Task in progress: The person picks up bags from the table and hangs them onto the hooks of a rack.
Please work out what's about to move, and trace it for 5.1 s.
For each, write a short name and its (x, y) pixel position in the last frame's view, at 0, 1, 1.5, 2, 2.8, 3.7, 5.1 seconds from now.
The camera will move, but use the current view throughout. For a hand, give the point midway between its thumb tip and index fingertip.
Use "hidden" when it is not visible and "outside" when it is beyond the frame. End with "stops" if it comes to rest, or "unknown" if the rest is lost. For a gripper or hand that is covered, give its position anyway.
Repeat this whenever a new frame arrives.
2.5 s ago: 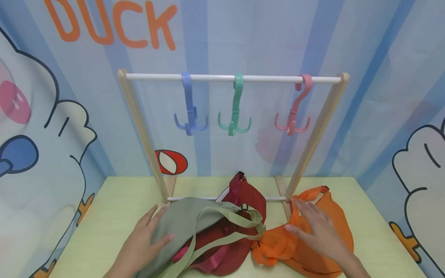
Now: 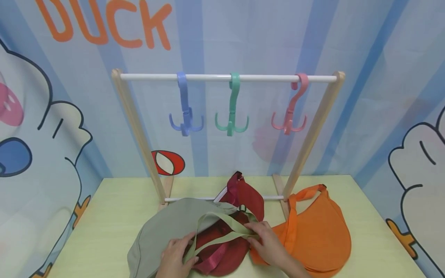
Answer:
left hand: (199, 237) (198, 237) (200, 235) (201, 235) (200, 234) (202, 226) (211, 225)
right hand: (243, 225) (240, 228) (241, 229) (241, 230) (241, 229) (241, 230) (244, 215)

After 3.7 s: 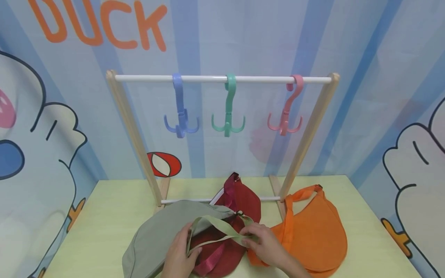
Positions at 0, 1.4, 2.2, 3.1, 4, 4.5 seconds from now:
left hand: (199, 227) (207, 227) (214, 224) (210, 228) (199, 219) (192, 215)
right hand: (238, 231) (241, 217) (240, 219) (239, 215) (240, 208) (238, 206)

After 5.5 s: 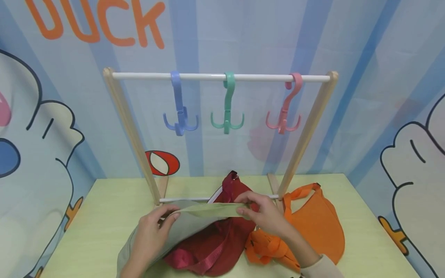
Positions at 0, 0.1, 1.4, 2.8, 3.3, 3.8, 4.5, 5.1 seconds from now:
grey-green shoulder bag: (177, 229) (177, 229) (174, 224) (171, 221) (171, 220) stops
left hand: (183, 206) (182, 205) (176, 195) (168, 188) (166, 187) (166, 186) (165, 180) (165, 179)
right hand: (234, 201) (234, 201) (230, 193) (224, 185) (224, 183) (224, 181) (223, 177) (223, 173)

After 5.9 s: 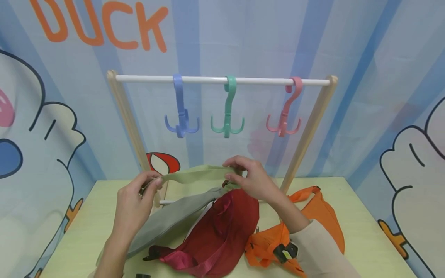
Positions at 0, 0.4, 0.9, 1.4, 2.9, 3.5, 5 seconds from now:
left hand: (166, 177) (165, 175) (164, 171) (164, 168) (161, 161) (162, 158) (160, 152)
right hand: (224, 170) (224, 168) (223, 166) (221, 165) (218, 157) (219, 154) (216, 146)

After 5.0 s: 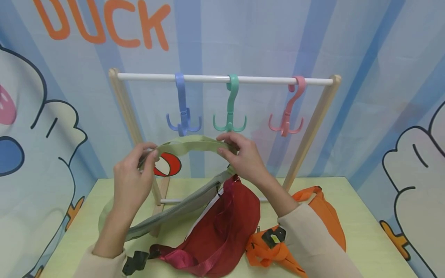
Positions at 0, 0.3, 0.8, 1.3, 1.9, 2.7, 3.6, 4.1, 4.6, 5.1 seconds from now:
grey-green shoulder bag: (174, 213) (180, 216) (180, 215) (182, 214) (183, 211) (185, 209) (186, 205) (187, 203) stops
left hand: (162, 150) (161, 149) (161, 146) (163, 143) (165, 138) (165, 133) (165, 128) (165, 124) (168, 121) (167, 120)
right hand: (217, 145) (217, 143) (217, 141) (218, 138) (218, 134) (216, 130) (215, 126) (215, 123) stops

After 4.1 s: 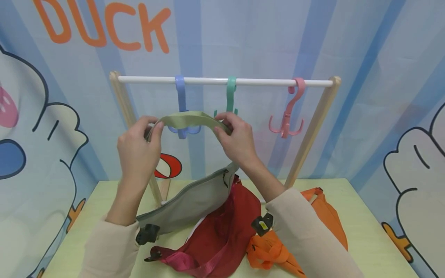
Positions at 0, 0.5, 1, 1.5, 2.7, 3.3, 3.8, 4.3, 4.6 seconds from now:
right hand: (215, 125) (216, 123) (215, 122) (212, 121) stops

